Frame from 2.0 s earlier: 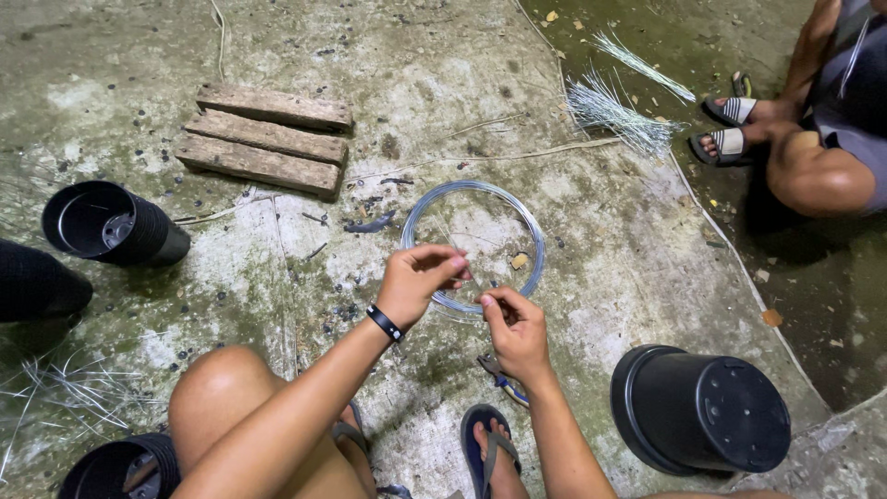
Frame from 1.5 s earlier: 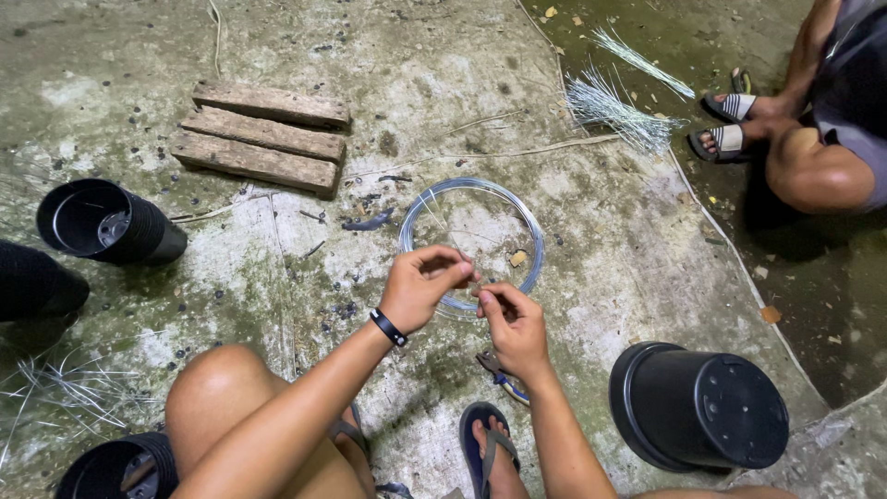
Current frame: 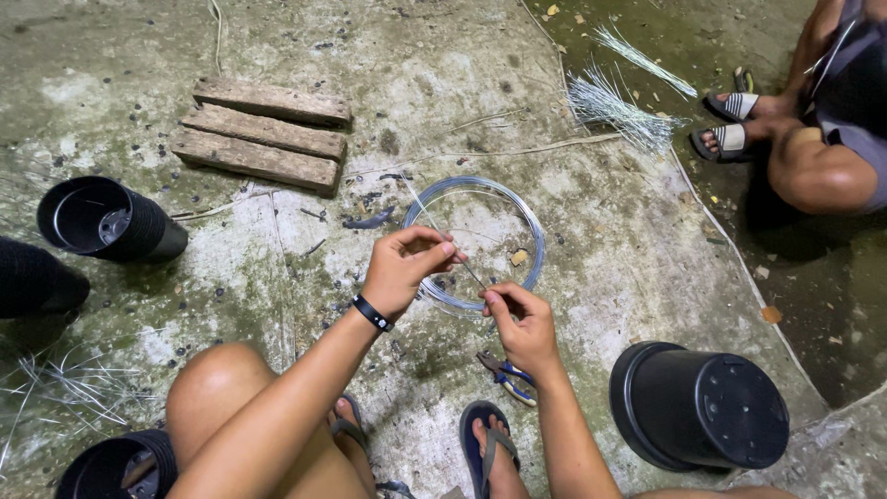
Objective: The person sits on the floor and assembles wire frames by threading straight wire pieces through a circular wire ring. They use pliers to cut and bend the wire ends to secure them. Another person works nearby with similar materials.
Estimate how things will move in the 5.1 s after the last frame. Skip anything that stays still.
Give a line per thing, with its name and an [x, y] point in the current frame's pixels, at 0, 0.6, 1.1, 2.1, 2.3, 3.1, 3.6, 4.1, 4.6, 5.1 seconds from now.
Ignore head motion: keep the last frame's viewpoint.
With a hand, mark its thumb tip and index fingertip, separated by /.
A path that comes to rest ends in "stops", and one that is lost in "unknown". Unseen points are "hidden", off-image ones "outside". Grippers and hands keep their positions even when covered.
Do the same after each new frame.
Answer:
bunch of thin silver wire pieces: [446, 238] [454, 239] [454, 243] [450, 248] [448, 245] [462, 304] [471, 276] [478, 274] [483, 275] [463, 281]
left hand: [446, 248]/[449, 242] [476, 280]/[478, 273] [461, 263]/[463, 255] [454, 257]/[455, 251] [456, 259]/[459, 253] [463, 311]/[458, 313] [461, 289]/[462, 293] [465, 298]/[468, 304] [468, 296]/[471, 304] [461, 277]/[463, 281]
right hand: [489, 298]/[483, 297] [489, 296]/[483, 295] [492, 297]/[484, 296] [502, 295]/[497, 294] [504, 295]/[499, 294] [475, 314]/[471, 301] [491, 279]/[479, 275] [478, 280]/[468, 278] [483, 280]/[474, 279] [462, 294]/[455, 294]

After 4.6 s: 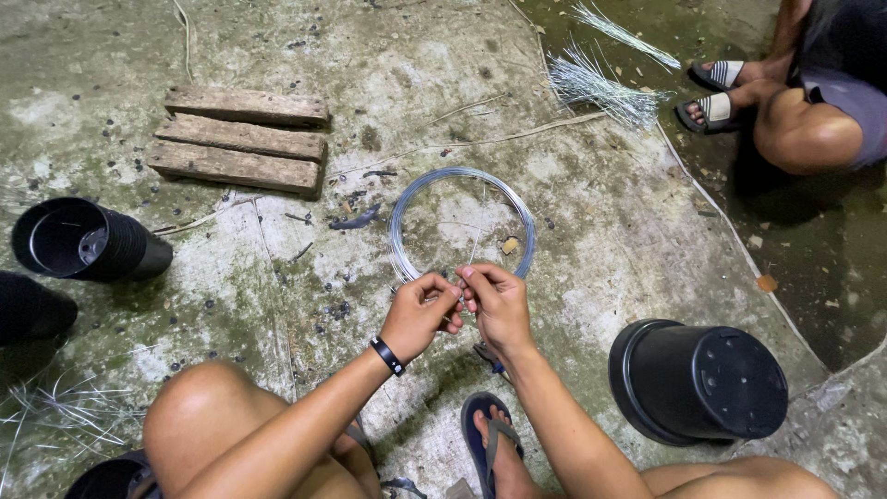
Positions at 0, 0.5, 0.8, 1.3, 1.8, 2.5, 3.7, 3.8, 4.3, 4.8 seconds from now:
bunch of thin silver wire pieces: [468, 266] [448, 274] [447, 268] [421, 245] [431, 246] [429, 259] [436, 268] [436, 268] [438, 267] [446, 279]
blue-handled pliers: [492, 360] [492, 360] [492, 360] [492, 358] [484, 334] [420, 284] [410, 284] [412, 284] [418, 283] [425, 275]
left hand: [455, 288]/[458, 297] [445, 271]/[448, 274] [443, 269]/[445, 273] [417, 262]/[420, 269] [422, 273]/[425, 278] [424, 267]/[427, 273] [432, 276]/[434, 285] [432, 276]/[434, 285] [433, 276]/[435, 283] [432, 283]/[445, 285]
right hand: [468, 272]/[460, 271] [449, 287]/[441, 287] [442, 287]/[436, 286] [497, 376]/[508, 348] [490, 349]/[500, 343] [462, 304]/[475, 298] [453, 303]/[472, 294] [454, 303]/[473, 295] [454, 300]/[471, 292] [460, 295]/[472, 289]

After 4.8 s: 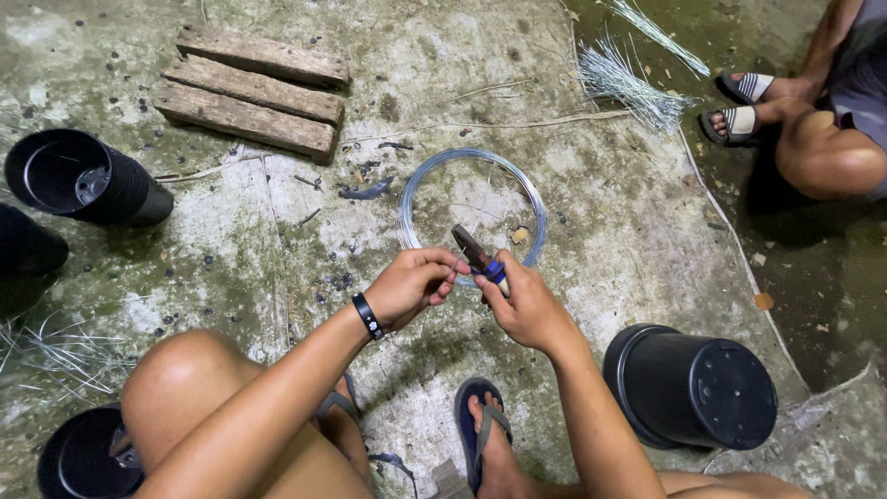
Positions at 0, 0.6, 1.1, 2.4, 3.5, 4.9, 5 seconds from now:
bunch of thin silver wire pieces: [464, 263] [453, 243] [456, 247] [441, 237] [400, 206] [385, 203] [394, 203]
blue-handled pliers: [484, 262] [477, 269] [469, 284] [460, 281] hidden [482, 359] [482, 359]
left hand: [448, 266]/[462, 270] [446, 251]/[438, 257] [452, 255]/[457, 258] [432, 244]/[437, 251] [396, 198]/[402, 209] [385, 196]/[391, 204] [393, 195]/[398, 203]
right hand: [479, 282]/[492, 278] [473, 287]/[489, 278] [466, 302]/[482, 289] [471, 301]/[480, 286] [431, 319]/[416, 312] [400, 303]/[402, 292] [398, 294]/[398, 271]

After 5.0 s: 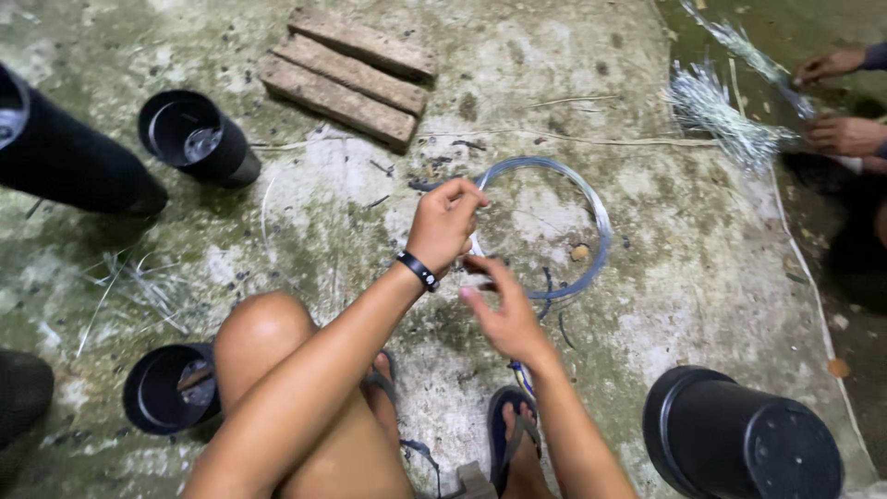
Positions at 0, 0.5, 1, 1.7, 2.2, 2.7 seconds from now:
bunch of thin silver wire pieces: [478, 204] [484, 210] [551, 247] [547, 247] stops
left hand: [479, 196]/[482, 205] [475, 191]/[482, 201] [526, 265]/[527, 275] [527, 274]/[528, 282] [526, 275]/[528, 283] [524, 280]/[526, 289]
right hand: [465, 292]/[469, 270] [484, 323]/[476, 319] [620, 201]/[610, 190] [605, 177]/[589, 174] [559, 236]/[547, 229] [565, 218]/[550, 214]

